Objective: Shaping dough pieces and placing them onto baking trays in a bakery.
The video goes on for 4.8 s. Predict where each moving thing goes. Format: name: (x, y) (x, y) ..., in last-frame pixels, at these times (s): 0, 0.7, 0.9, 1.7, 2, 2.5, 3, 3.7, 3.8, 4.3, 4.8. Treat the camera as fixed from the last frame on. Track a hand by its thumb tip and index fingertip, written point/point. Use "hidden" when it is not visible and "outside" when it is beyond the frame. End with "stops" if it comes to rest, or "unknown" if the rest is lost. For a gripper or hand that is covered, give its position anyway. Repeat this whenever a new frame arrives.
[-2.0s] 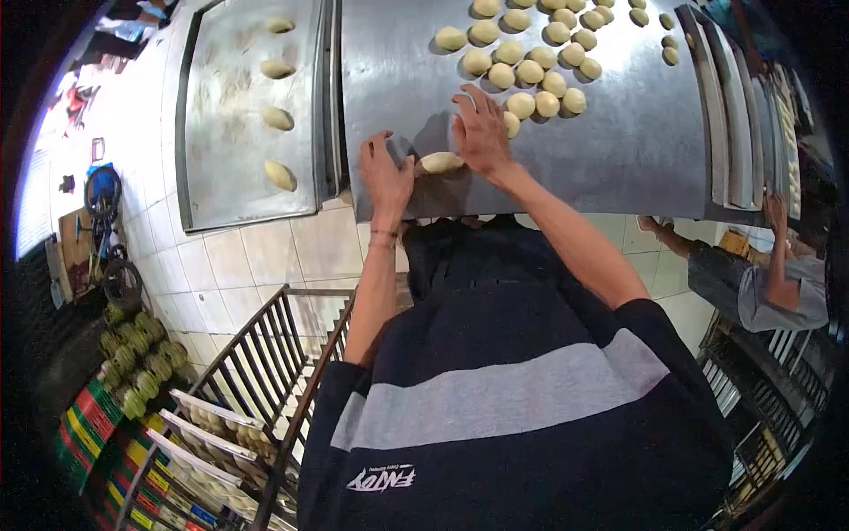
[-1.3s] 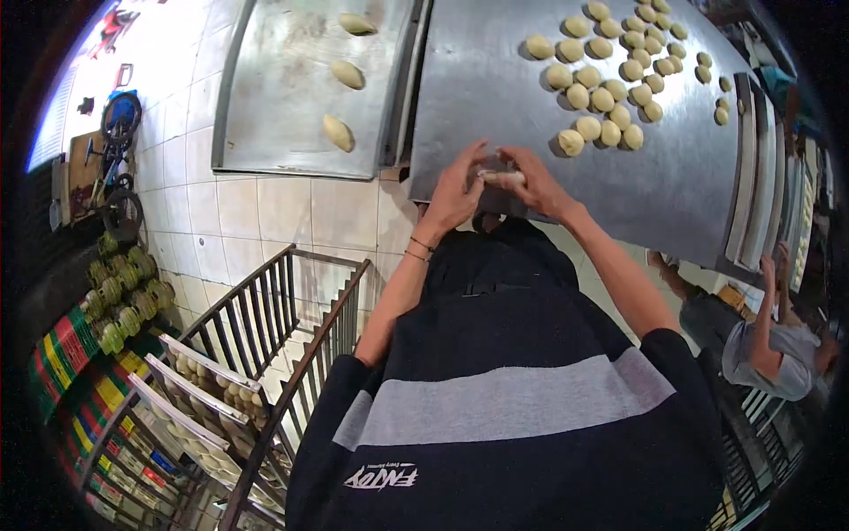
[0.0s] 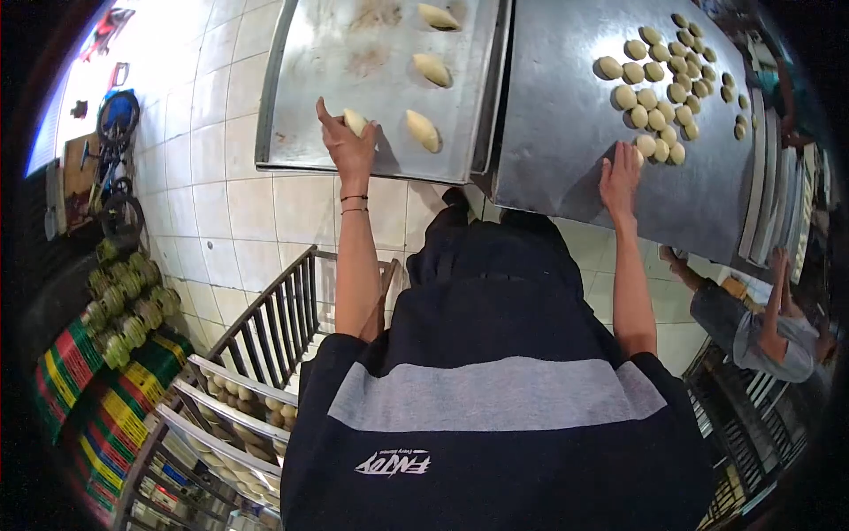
pale dough piece: (635, 157) (589, 167) (575, 170) (580, 165) (567, 173) (574, 159) (575, 164) (575, 170) (576, 168) (349, 24) (362, 66)
left hand: (369, 125)/(319, 102) (567, 170)/(567, 154) (563, 167)/(565, 154) (579, 200)/(588, 173) (577, 201)/(591, 176) (559, 161)/(556, 151) (585, 168)/(576, 125) (493, 150)/(480, 111) (458, 168)/(446, 136) (324, 172)/(317, 153) (348, 65)/(347, 50)
right hand: (615, 157)/(623, 142) (598, 189)/(599, 167) (598, 181)/(594, 163) (567, 106)/(569, 78) (516, 127)/(499, 104) (582, 159)/(585, 146) (588, 149)/(580, 128) (582, 172)/(577, 154) (573, 179)/(567, 160) (350, 40)/(356, 14) (374, 82)/(367, 59)

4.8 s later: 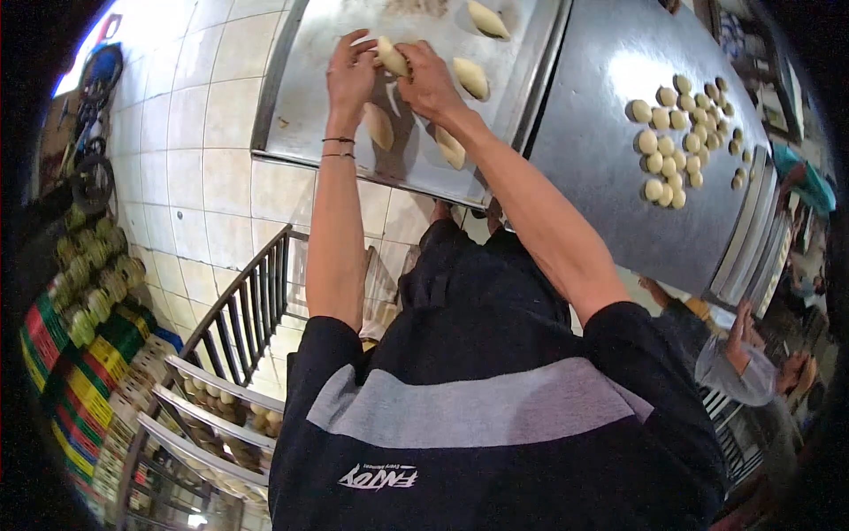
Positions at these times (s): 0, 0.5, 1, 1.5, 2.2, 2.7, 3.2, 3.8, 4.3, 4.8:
pale dough piece: (639, 112) (643, 133) (645, 156) (587, 209) (593, 207) (598, 212) (598, 204) (590, 210) (550, 201) (293, 125)
left hand: (375, 50)/(375, 33) (351, 63)/(357, 24) (541, 180)/(548, 159) (588, 195)/(587, 178) (589, 232)/(601, 209) (571, 225)/(597, 210) (591, 189)/(599, 162) (578, 209)/(595, 182) (432, 216)/(434, 190) (279, 164)/(272, 149)
right hand: (400, 76)/(397, 48) (635, 89)/(650, 77) (639, 169)/(665, 151) (600, 199)/(615, 179) (605, 147)/(611, 123) (626, 188)/(631, 177) (633, 202)/(639, 194) (604, 194)/(596, 179) (558, 202)/(545, 184) (282, 141)/(282, 98)

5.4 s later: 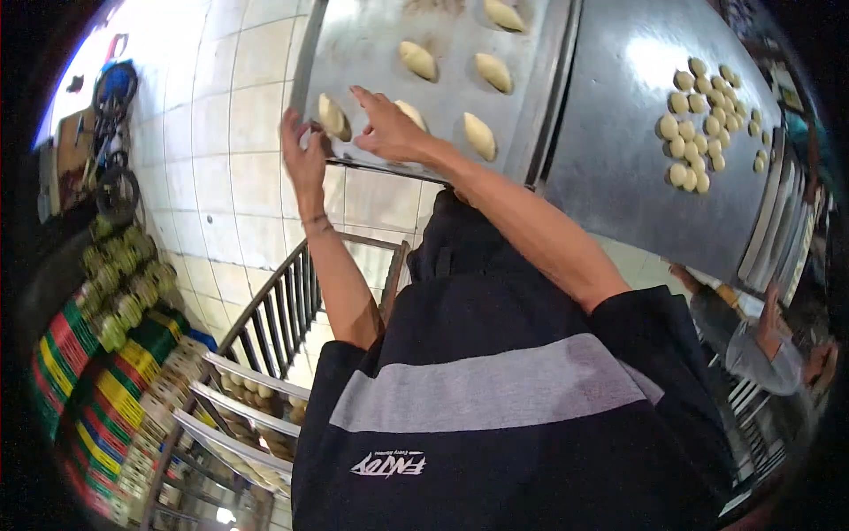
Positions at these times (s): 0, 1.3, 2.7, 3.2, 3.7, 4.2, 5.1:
pale dough piece: (678, 174) (616, 202) (622, 200) (634, 199) (616, 213) (603, 198) (339, 57)
left hand: (315, 130)/(289, 107) (613, 202)/(615, 189) (601, 218)/(620, 199) (629, 190)/(631, 154) (605, 211)/(621, 184) (483, 175)/(481, 147) (326, 55)/(322, 40)
right hand: (359, 137)/(354, 92) (616, 203)/(622, 177) (636, 153)/(638, 139) (657, 191)/(664, 174) (627, 197)/(624, 179) (603, 205)/(600, 189) (351, 70)/(349, 48)

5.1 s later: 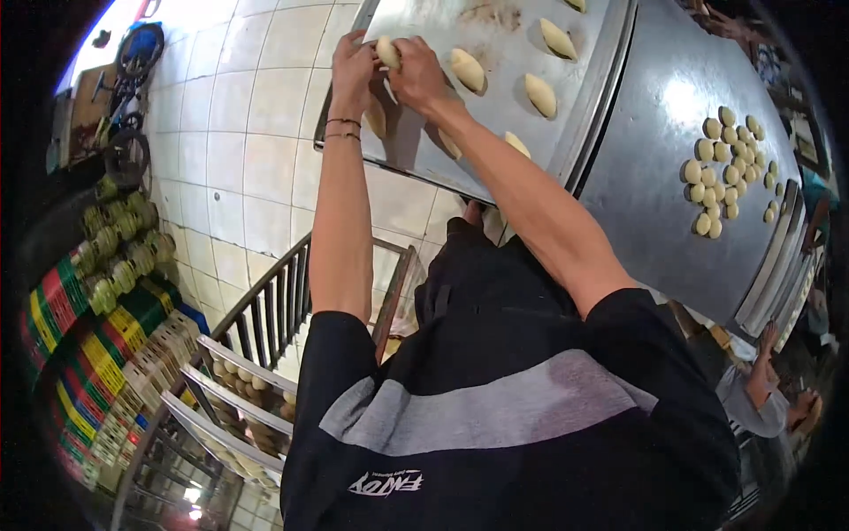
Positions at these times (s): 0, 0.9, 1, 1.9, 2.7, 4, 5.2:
pale dough piece: (692, 171) (682, 169) (688, 178) (655, 239) (646, 236) (649, 242) (490, 14)
left hand: (372, 48)/(369, 32) (530, 180)/(532, 160) (572, 189)/(576, 171) (645, 235)/(648, 211) (627, 256)/(647, 239) (625, 232)/(643, 208) (386, 210)/(381, 189)
right hand: (396, 68)/(398, 45) (677, 171)/(687, 159) (679, 185)/(688, 168) (660, 188)/(660, 169) (634, 167)/(636, 148) (645, 229)/(642, 211) (494, 35)/(502, 10)

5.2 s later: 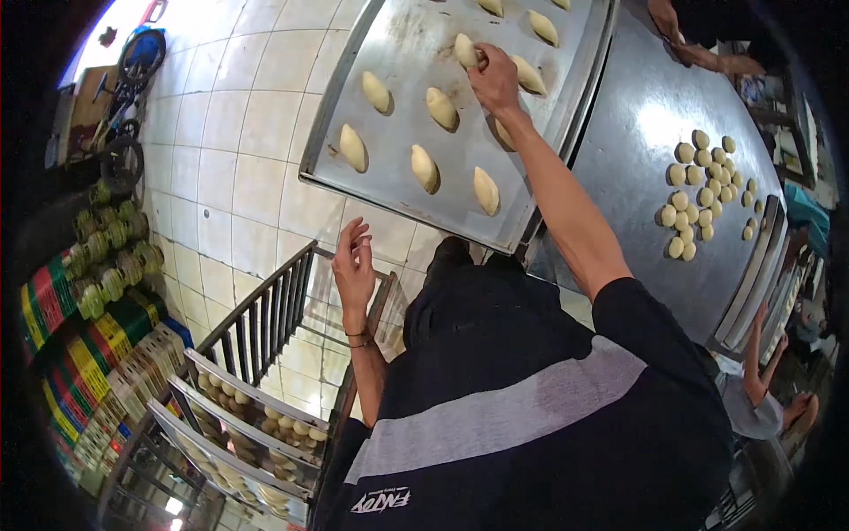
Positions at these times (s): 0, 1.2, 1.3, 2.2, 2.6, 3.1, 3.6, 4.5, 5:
pale dough piece: (667, 215) (631, 259) (612, 269) (611, 261) (609, 258) (610, 247) (621, 238) (644, 216) (614, 186)
left hand: (363, 240)/(360, 219) (593, 258)/(601, 240) (598, 260)/(603, 245) (590, 282)/(607, 262) (591, 283)/(614, 266) (601, 232)/(598, 209) (608, 255)/(620, 225) (414, 252)/(411, 240) (430, 210)/(430, 235)
right hand: (471, 71)/(479, 46) (620, 257)/(635, 242) (606, 264)/(618, 245) (626, 206)/(635, 186) (606, 191)/(614, 170) (631, 232)/(638, 226) (622, 242)/(629, 221) (632, 229)/(639, 208) (550, 175)/(554, 176)

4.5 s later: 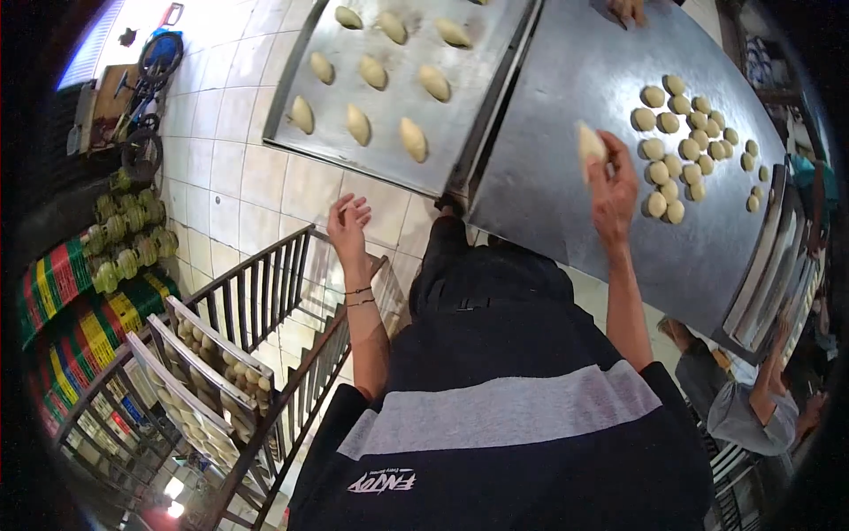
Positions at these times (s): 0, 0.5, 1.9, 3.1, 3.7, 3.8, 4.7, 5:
pale dough piece: (358, 123) (358, 123) (262, 241) (142, 439) (144, 434) (144, 437) hidden hidden
pale dough piece: (373, 72) (373, 72) (297, 150) (129, 400) (134, 393) (135, 401) hidden hidden
pale dough piece: (302, 114) (302, 114) (199, 211) (112, 399) (116, 396) (120, 400) hidden hidden
pale dough piece: (321, 66) (321, 66) (234, 137) (99, 365) (103, 359) (107, 367) hidden hidden
pale dough piece: (393, 27) (393, 27) (353, 68) (118, 314) (129, 309) (130, 326) hidden hidden
pale dough piece: (590, 149) (560, 125) (560, 125) (560, 125) (560, 125) (560, 125) (560, 125) (568, 118)
metal baking tray: (395, 37) (394, 34) (336, 106) (118, 374) (120, 361) (118, 374) (144, 396) (144, 396)
left hand: (352, 202)/(353, 192) (373, 166)/(375, 190) (288, 340)/(273, 311) (182, 402)/(159, 378) (164, 376)/(141, 348) (159, 369)/(135, 342) (143, 382)/(129, 386) (226, 242)/(227, 208)
right hand: (579, 166)/(587, 144) (488, 123)/(498, 127) (554, 53)/(536, 41) (227, 369)/(208, 341) (241, 334)/(244, 319) (224, 362)/(226, 364) (443, 150)/(436, 129) (566, 121)/(591, 106)

